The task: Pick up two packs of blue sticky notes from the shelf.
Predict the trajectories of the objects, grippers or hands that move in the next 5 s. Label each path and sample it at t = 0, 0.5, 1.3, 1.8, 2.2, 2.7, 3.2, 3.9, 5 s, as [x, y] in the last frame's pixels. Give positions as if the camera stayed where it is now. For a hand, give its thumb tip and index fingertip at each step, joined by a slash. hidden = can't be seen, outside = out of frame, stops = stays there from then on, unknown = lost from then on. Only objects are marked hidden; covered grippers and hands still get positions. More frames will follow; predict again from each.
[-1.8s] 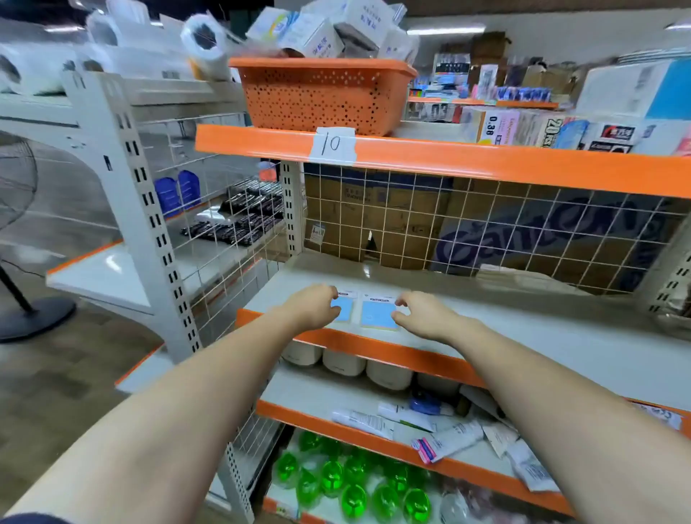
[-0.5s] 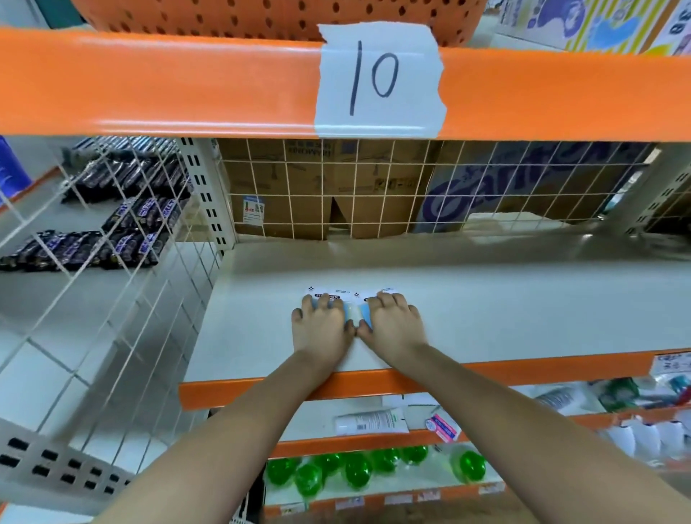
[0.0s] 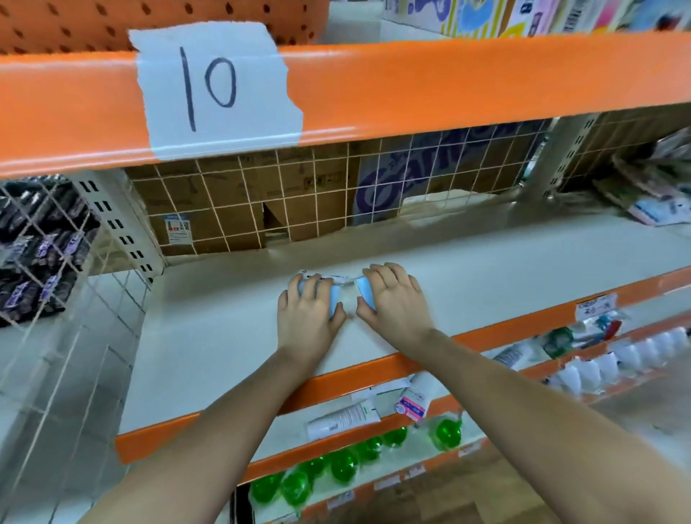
blue sticky note pack: [324, 293] [491, 268] outside outside outside outside outside outside outside
blue sticky note pack: [369, 290] [554, 276] outside outside outside outside outside outside outside
left hand: [337, 306]/[326, 282] [504, 286]/[497, 260] outside outside outside outside outside outside outside
right hand: [361, 299]/[368, 270] [546, 291]/[557, 267] outside outside outside outside outside outside outside

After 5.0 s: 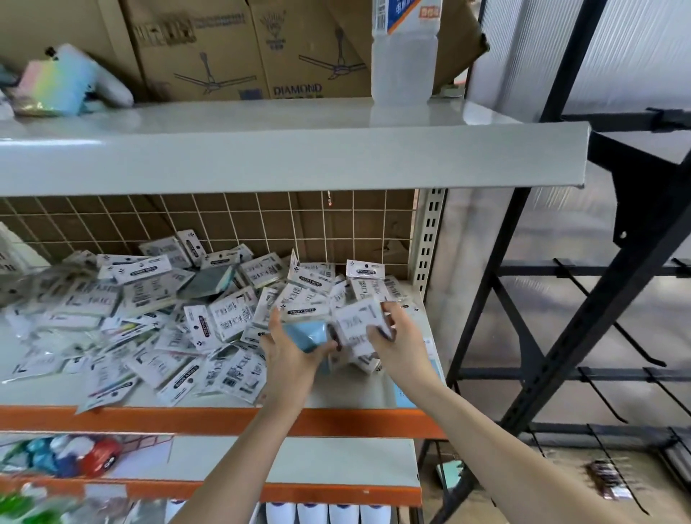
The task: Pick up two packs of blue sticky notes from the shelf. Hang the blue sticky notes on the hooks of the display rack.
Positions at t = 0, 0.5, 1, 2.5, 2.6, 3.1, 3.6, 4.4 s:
blue sticky note pack: [307, 331] [352, 343] [343, 346] outside outside outside outside [676, 176]
pink sticky note pack: [361, 326] [381, 324] [399, 349] outside outside outside outside outside
left hand: [338, 342]/[278, 306] [348, 333]/[337, 311] [345, 338]/[343, 329] outside outside outside outside [690, 123]/[690, 146]
right hand: [370, 325]/[372, 317] [388, 327]/[392, 315] [403, 339]/[401, 330] outside outside outside outside outside

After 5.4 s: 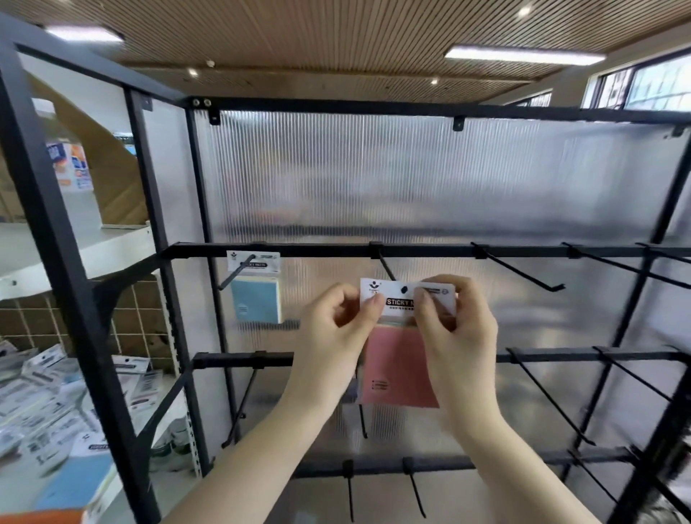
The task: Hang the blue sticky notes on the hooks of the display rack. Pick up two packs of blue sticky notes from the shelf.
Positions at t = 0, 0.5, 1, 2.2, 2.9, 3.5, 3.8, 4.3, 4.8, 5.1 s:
pink sticky note pack: [403, 346] [414, 336] [398, 332] [378, 287] stops
blue sticky note pack: hidden hidden hidden hidden hidden hidden hidden [50, 406] [21, 391] [1, 398]
left hand: [383, 290]/[369, 317] [391, 292]/[373, 319] [376, 291]/[364, 317] [319, 372]/[321, 368] outside outside outside outside/[16, 398] outside outside
right hand: [420, 291]/[422, 292] [425, 284]/[421, 294] [405, 281]/[406, 290] [341, 362]/[345, 381] outside [1, 450]/[9, 457] [28, 433]/[51, 406] [26, 430]/[49, 404] [25, 396]/[23, 392] outside/[12, 396]

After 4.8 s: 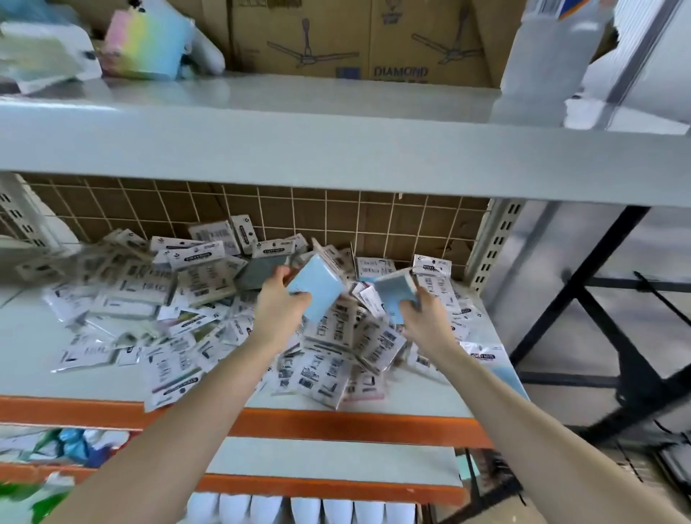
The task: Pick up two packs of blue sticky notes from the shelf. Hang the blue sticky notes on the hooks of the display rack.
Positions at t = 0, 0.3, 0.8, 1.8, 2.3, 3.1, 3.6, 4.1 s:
blue sticky note pack: [317, 283] [314, 297] [375, 334] outside outside outside outside outside
blue sticky note pack: [395, 295] [391, 302] [458, 352] outside outside outside outside outside
left hand: [302, 293]/[298, 273] [308, 299]/[304, 292] [373, 311]/[364, 315] outside outside outside outside outside
right hand: [403, 301]/[400, 296] [393, 309]/[399, 301] [467, 340]/[469, 322] outside outside outside outside outside

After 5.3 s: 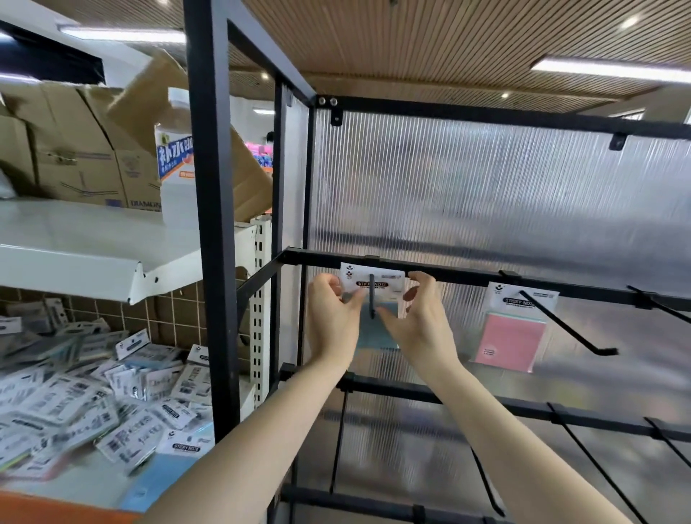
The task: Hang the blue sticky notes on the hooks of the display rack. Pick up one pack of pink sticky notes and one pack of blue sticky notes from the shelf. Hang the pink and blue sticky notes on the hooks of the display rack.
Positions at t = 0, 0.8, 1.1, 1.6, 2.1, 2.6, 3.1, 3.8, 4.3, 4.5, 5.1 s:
blue sticky note pack: [167, 472] [167, 472] [167, 472] [167, 472] [182, 470] [190, 465] [112, 442] [328, 443] [388, 380] [392, 378] [377, 308]
pink sticky note pack: hidden hidden hidden hidden [133, 427] [105, 410] [82, 460] [234, 470] [322, 419] [335, 407] [339, 361]
left hand: [362, 286]/[343, 284] [338, 456]/[340, 442] outside [100, 478]/[118, 449] [157, 441]/[144, 415] [94, 412]/[97, 409] [73, 425]/[95, 424] [229, 437]/[230, 428] [322, 378]/[308, 398] [343, 358]/[347, 355] [336, 324]/[327, 311]
right hand: [378, 305]/[407, 275] [359, 443]/[356, 435] outside [142, 481]/[145, 463] [180, 465]/[226, 446] [186, 459]/[220, 449] [110, 432]/[109, 407] [318, 432]/[334, 394] [403, 314]/[387, 357] [395, 317]/[376, 351] [385, 293]/[406, 316]

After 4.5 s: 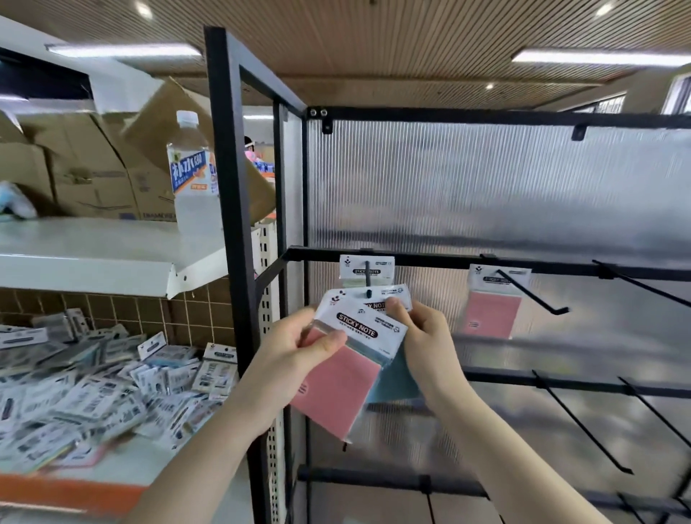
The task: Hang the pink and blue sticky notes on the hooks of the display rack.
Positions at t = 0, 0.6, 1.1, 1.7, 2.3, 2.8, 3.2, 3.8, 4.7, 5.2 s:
blue sticky note pack: [389, 346] [375, 293] [368, 286] [362, 295] stops
pink sticky note pack: [343, 367] [340, 335] [354, 348] [547, 346] [589, 360] [599, 354] [542, 320] [506, 296] [468, 319] hidden
left hand: [347, 328]/[350, 327] [339, 307]/[330, 298] [355, 323]/[355, 323] [531, 311]/[523, 318] [548, 317]/[549, 330] [544, 302]/[531, 343] [517, 290]/[498, 317] [470, 295]/[462, 285] [217, 505]/[232, 495] [47, 474]/[70, 457]
right hand: [388, 297]/[374, 326] [380, 280]/[400, 298] [386, 269]/[402, 279] [562, 331]/[552, 349] [580, 315]/[614, 352] [573, 306]/[606, 344] [534, 313]/[551, 318] [506, 296]/[525, 294] [256, 505]/[265, 512] [108, 453]/[113, 457]

